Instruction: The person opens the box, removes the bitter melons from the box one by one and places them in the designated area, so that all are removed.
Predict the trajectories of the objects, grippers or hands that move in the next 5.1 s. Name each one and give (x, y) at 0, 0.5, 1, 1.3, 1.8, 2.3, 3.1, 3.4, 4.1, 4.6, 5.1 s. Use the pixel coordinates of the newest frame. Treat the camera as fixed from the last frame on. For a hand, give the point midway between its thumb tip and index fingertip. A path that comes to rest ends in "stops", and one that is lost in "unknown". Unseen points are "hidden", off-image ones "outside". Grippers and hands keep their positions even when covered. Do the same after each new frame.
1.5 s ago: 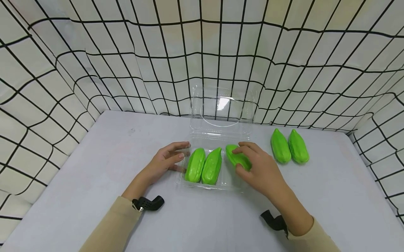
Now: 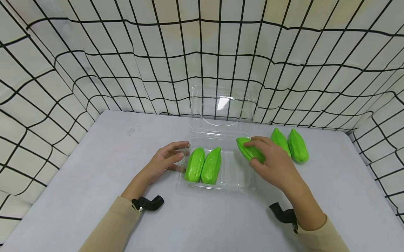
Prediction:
green bitter melon: (251, 150) (255, 147) (254, 146) (253, 146) (253, 147) (253, 147) (252, 147) (252, 147) (252, 147) (254, 147) (259, 144)
right hand: (241, 152) (245, 149) (245, 149) (244, 150) (243, 150) (243, 150) (243, 150) (243, 150) (242, 151) (245, 149) (249, 147)

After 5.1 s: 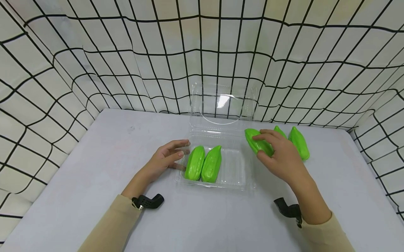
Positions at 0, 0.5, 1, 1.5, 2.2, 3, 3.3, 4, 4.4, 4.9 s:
green bitter melon: (259, 143) (267, 141) (272, 140) (302, 133) (275, 135) (264, 148) stops
right hand: (250, 145) (256, 141) (261, 140) (292, 129) (264, 133) (253, 148) (252, 149) (255, 146) (253, 140) (232, 138)

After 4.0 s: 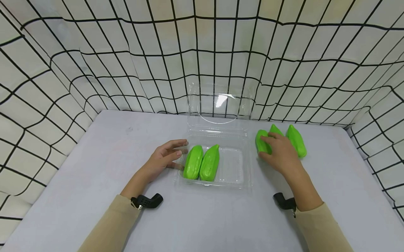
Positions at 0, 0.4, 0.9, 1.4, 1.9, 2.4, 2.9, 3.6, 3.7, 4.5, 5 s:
green bitter melon: (210, 164) (210, 164) (210, 164) (210, 164) (209, 164) (213, 163) (216, 161) (226, 150) (227, 149) (251, 150) (257, 150)
right hand: (252, 145) (250, 139) (229, 137) (204, 154) (199, 161) (203, 162) (202, 168) (209, 157) (211, 155) (235, 156) (241, 154)

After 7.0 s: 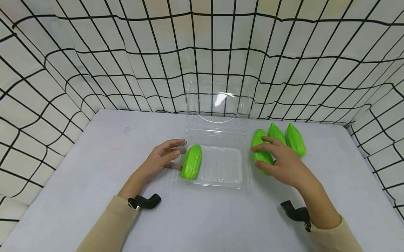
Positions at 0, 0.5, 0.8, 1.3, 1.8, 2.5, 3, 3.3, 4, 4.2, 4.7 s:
green bitter melon: (263, 155) (263, 156) (262, 156) (262, 157) (262, 156) (263, 157) (255, 160) (256, 160) (255, 159) (255, 159) (274, 170)
right hand: (246, 157) (246, 157) (246, 157) (246, 157) (246, 157) (246, 158) (246, 161) (247, 161) (244, 160) (245, 158) (265, 168)

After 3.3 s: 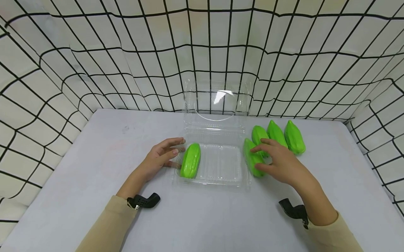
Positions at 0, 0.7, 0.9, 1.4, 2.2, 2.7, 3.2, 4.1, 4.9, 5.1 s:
green bitter melon: (254, 158) (254, 157) (253, 157) (272, 170) (282, 174) (281, 177) (279, 182) stops
green bitter melon: (191, 161) (191, 161) (191, 161) (191, 161) (191, 161) (191, 161) (190, 161) (205, 161) (212, 150) (217, 146)
right hand: (246, 159) (243, 158) (244, 156) (264, 166) (273, 171) (231, 157) (178, 165) (194, 164) (204, 150) (210, 147)

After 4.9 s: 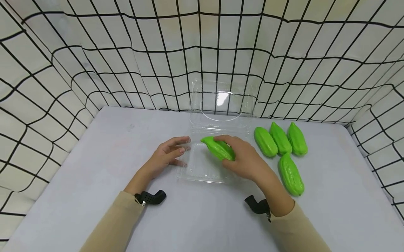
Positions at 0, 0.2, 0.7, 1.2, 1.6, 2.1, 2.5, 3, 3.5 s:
green bitter melon: (218, 149) (224, 146) (254, 145) (288, 148) (309, 155) (318, 163) (313, 168) (308, 176) hidden
right hand: (211, 149) (217, 147) (248, 148) (279, 151) (300, 157) (309, 166) (302, 171) (293, 165) (257, 140)

